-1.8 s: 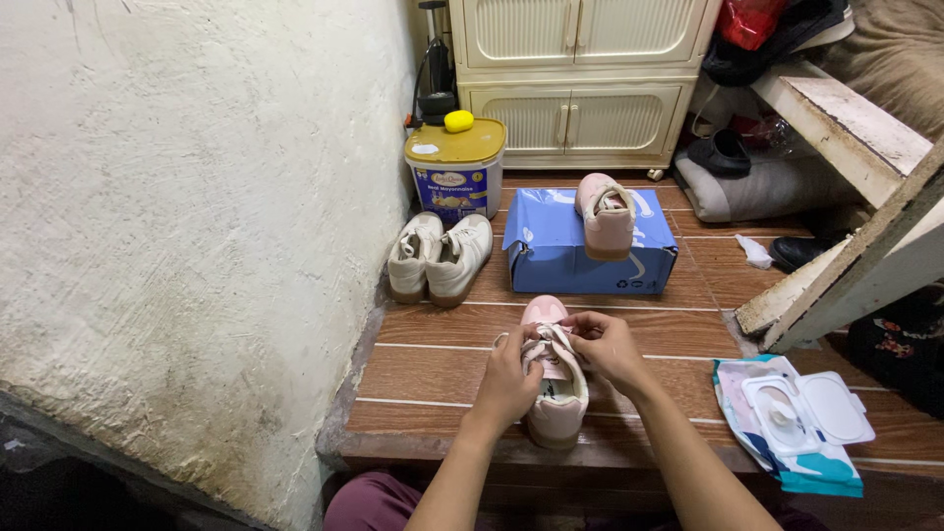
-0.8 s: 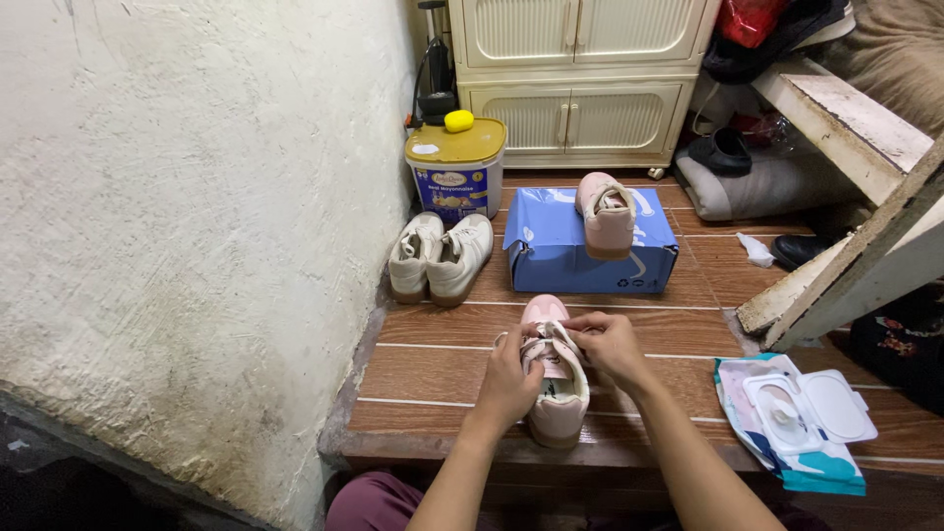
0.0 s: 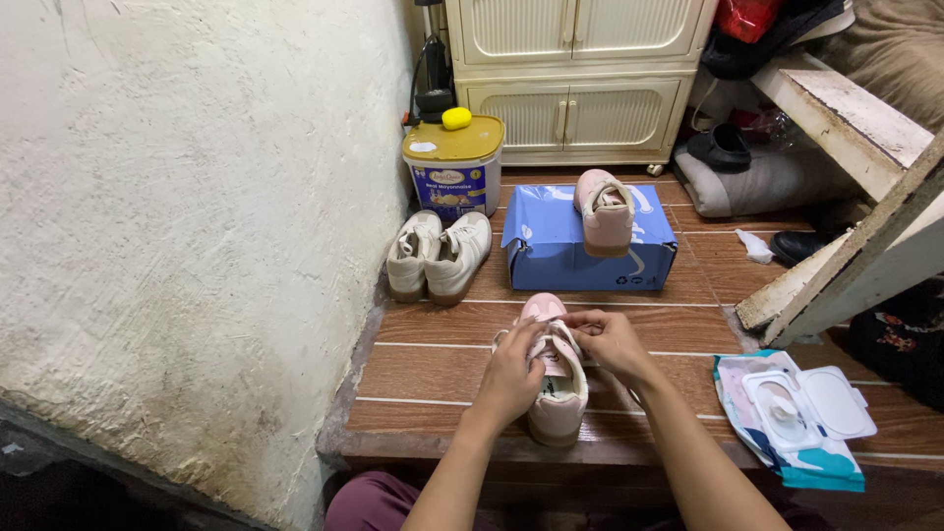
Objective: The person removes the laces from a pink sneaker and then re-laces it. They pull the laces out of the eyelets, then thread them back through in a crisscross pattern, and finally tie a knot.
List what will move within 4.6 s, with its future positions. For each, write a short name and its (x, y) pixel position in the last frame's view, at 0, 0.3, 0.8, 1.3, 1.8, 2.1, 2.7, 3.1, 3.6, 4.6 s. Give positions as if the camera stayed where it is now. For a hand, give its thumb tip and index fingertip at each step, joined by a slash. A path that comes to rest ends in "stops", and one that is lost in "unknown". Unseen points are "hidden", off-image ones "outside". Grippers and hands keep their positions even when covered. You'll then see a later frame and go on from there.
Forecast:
off-white shoelace: (558, 330) (558, 334) (554, 332) (557, 327) (559, 327) (562, 327) (568, 326) (566, 324) (570, 323) (579, 322)
left hand: (536, 360)/(537, 320) (535, 361)/(536, 329) (537, 361)/(541, 340) (531, 362)/(529, 325) stops
right hand: (568, 331)/(560, 321) (566, 337)/(559, 327) (559, 325)/(557, 324) (566, 316)/(561, 304) (579, 317)/(570, 298) (584, 308)/(578, 293) (593, 305)/(587, 289) (584, 322)/(584, 299) (582, 329)/(587, 297) (600, 308)/(619, 290)

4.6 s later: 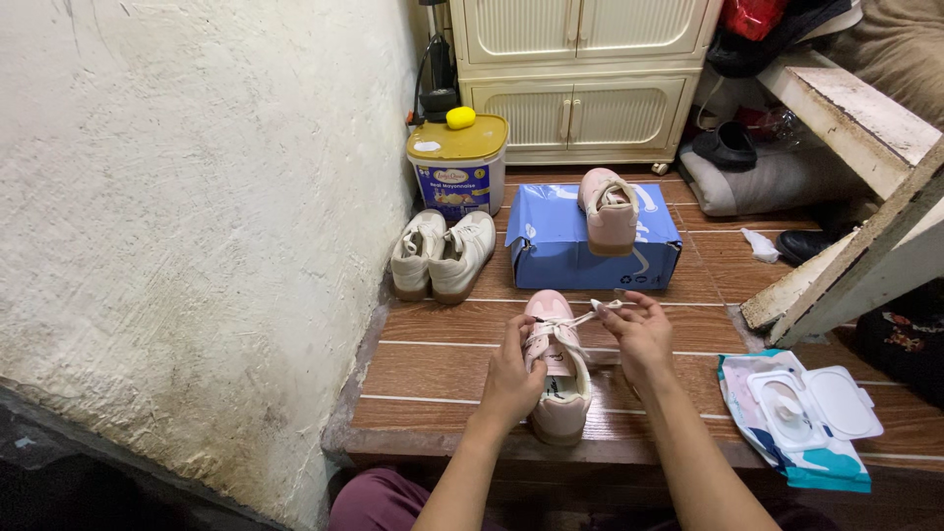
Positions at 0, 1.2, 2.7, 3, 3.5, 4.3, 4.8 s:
off-white shoelace: (583, 319) (581, 321) (586, 321) (600, 327) (589, 333) (600, 342) (588, 337)
left hand: (537, 359)/(531, 318) (541, 361)/(534, 319) (541, 360)/(530, 317) (538, 360)/(528, 317) (544, 359)/(527, 326) (549, 346)/(535, 336) (546, 338)/(532, 338)
right hand: (604, 305)/(623, 287) (582, 324)/(597, 297) (600, 314)/(613, 294) (626, 300)/(638, 283) (579, 333)/(578, 316) (608, 343)/(634, 318) (563, 355)/(579, 339)

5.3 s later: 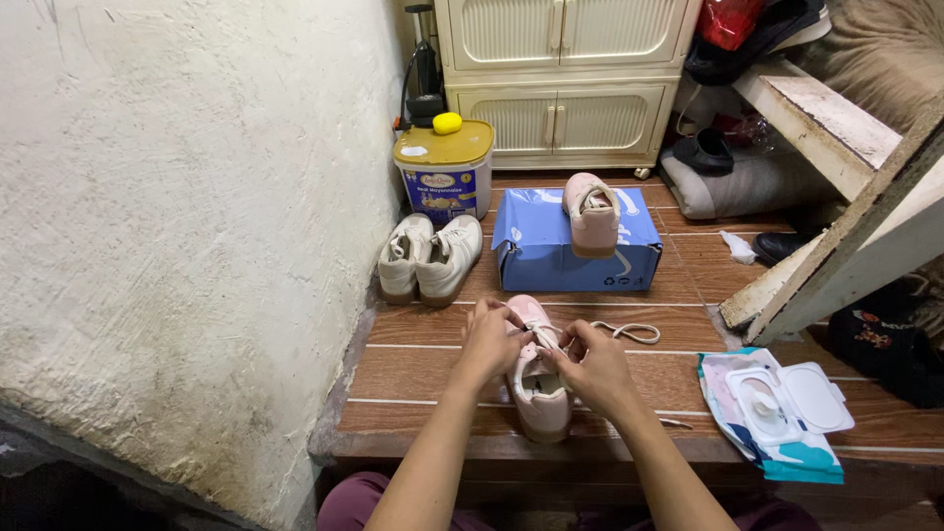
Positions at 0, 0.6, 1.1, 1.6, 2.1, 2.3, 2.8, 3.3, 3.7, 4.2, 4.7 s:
left hand: (534, 340)/(519, 328) (535, 350)/(519, 325) (525, 340)/(528, 324) (515, 339)/(506, 323) (518, 335)/(511, 325) (518, 334)/(513, 326) (531, 337)/(513, 330) (535, 343)/(519, 340) (534, 338)/(520, 340) (526, 330)/(522, 335) (533, 312)/(531, 334)
right hand: (543, 352)/(564, 347) (557, 358)/(561, 340) (564, 355)/(564, 327) (559, 360)/(557, 350) (562, 362)/(570, 351) (564, 368)/(556, 363) (566, 385)/(552, 381) (567, 388)/(549, 385) (565, 385)/(548, 380) (567, 382)/(555, 378) (567, 374)/(560, 372)

